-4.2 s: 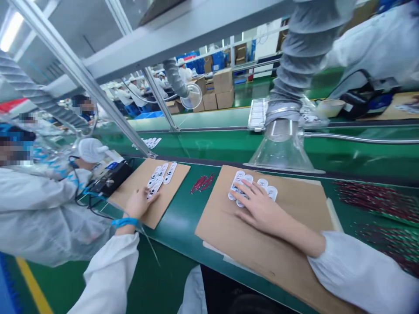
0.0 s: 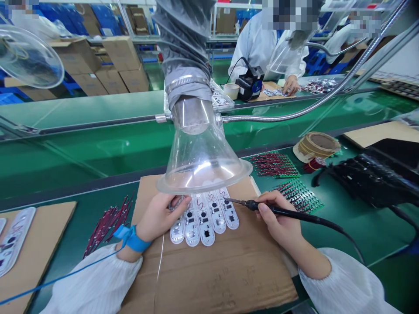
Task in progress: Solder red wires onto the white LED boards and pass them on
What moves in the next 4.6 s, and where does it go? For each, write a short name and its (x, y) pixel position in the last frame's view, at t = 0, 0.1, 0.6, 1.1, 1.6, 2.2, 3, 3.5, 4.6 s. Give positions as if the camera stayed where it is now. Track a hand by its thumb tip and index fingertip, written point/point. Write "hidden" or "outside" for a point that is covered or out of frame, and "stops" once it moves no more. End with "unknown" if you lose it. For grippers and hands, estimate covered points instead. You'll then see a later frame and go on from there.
black soldering iron: (268, 208) (267, 208) (265, 209) (257, 212) (252, 214) (247, 214) (237, 223) (235, 223) (232, 229)
thin silver solder wire: (162, 244) (163, 243) (163, 246) (159, 246) (159, 247) (159, 246) (153, 248) stops
left hand: (187, 197)/(181, 205) (187, 197)/(182, 205) (190, 198)/(189, 201) (183, 195)/(183, 197) (186, 197)/(186, 199) (184, 197)/(184, 199) (178, 198)/(177, 201) (180, 199)/(179, 202) (172, 196)/(175, 199)
right hand: (258, 202)/(257, 205) (256, 202)/(255, 204) (256, 202)/(255, 204) (251, 203)/(250, 205) (246, 205)/(247, 206) (241, 205)/(242, 206) (236, 211)/(236, 214) (235, 212)/(235, 214) (227, 215)/(231, 219)

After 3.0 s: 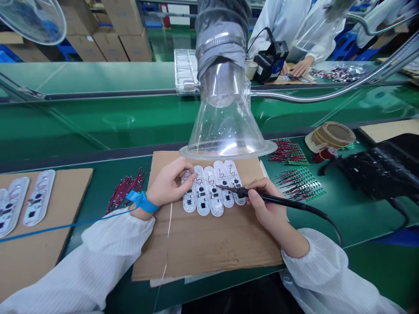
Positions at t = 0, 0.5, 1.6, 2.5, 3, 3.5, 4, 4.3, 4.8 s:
black soldering iron: (257, 195) (256, 195) (251, 199) (243, 194) (242, 196) (238, 197) stops
thin silver solder wire: (171, 214) (172, 214) (169, 214) (159, 218) (161, 219) (160, 220) (159, 221) (160, 221) (150, 213)
left hand: (192, 174)/(192, 177) (195, 174)/(194, 177) (188, 171)/(190, 174) (180, 180)/(178, 181) (180, 181)/(178, 183) (180, 181)/(178, 183) (181, 182)/(179, 184) (181, 182)/(179, 184) (165, 169)/(163, 172)
right hand: (248, 189)/(246, 193) (247, 190)/(246, 192) (239, 192)/(241, 196) (231, 189)/(234, 192) (232, 189)/(233, 193) (225, 190)/(228, 195) stops

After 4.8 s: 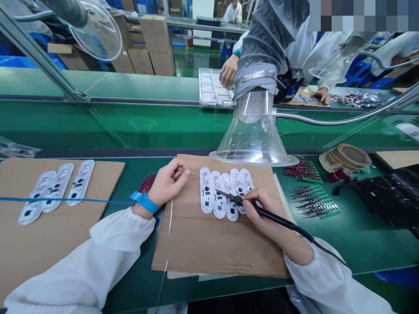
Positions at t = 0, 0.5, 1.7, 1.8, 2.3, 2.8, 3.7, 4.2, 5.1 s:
black soldering iron: (253, 207) (247, 199) (241, 198) (241, 198) (264, 197) (266, 227) (312, 237) (306, 236) (304, 238)
thin silver solder wire: (172, 209) (174, 214) (175, 215) (175, 215) (186, 220) (230, 225) (199, 239) stops
left hand: (188, 172)/(186, 174) (193, 178)/(191, 181) (194, 182)/(192, 184) (194, 183)/(192, 184) (211, 193)/(206, 192) (221, 223)/(215, 226) (221, 199)/(222, 202) stops
right hand: (242, 200)/(244, 204) (235, 188)/(235, 195) (228, 192)/(230, 196) (228, 192)/(230, 196) (252, 198)/(246, 197) (254, 224)/(250, 230) (304, 228)/(300, 231) (297, 228)/(294, 230) (293, 230)/(292, 230)

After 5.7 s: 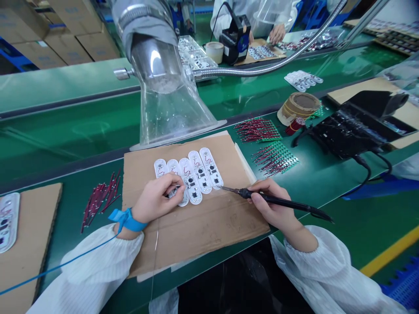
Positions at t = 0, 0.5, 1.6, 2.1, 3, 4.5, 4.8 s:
black soldering iron: (260, 196) (253, 195) (249, 197) (247, 198) (249, 198) (241, 203) (241, 203)
thin silver solder wire: (158, 233) (152, 234) (153, 235) (153, 234) (145, 239) (144, 244) (144, 245)
left hand: (181, 185)/(182, 189) (173, 187)/(173, 189) (176, 187)/(177, 190) (177, 187)/(177, 191) (167, 189)/(169, 190) (168, 197)/(166, 201) (168, 197)/(166, 202)
right hand: (250, 193)/(250, 192) (243, 190)/(242, 192) (240, 193)/(241, 195) (237, 195)/(238, 196) (239, 194)/(239, 194) (230, 198)/(230, 200) (229, 198)/(229, 199)

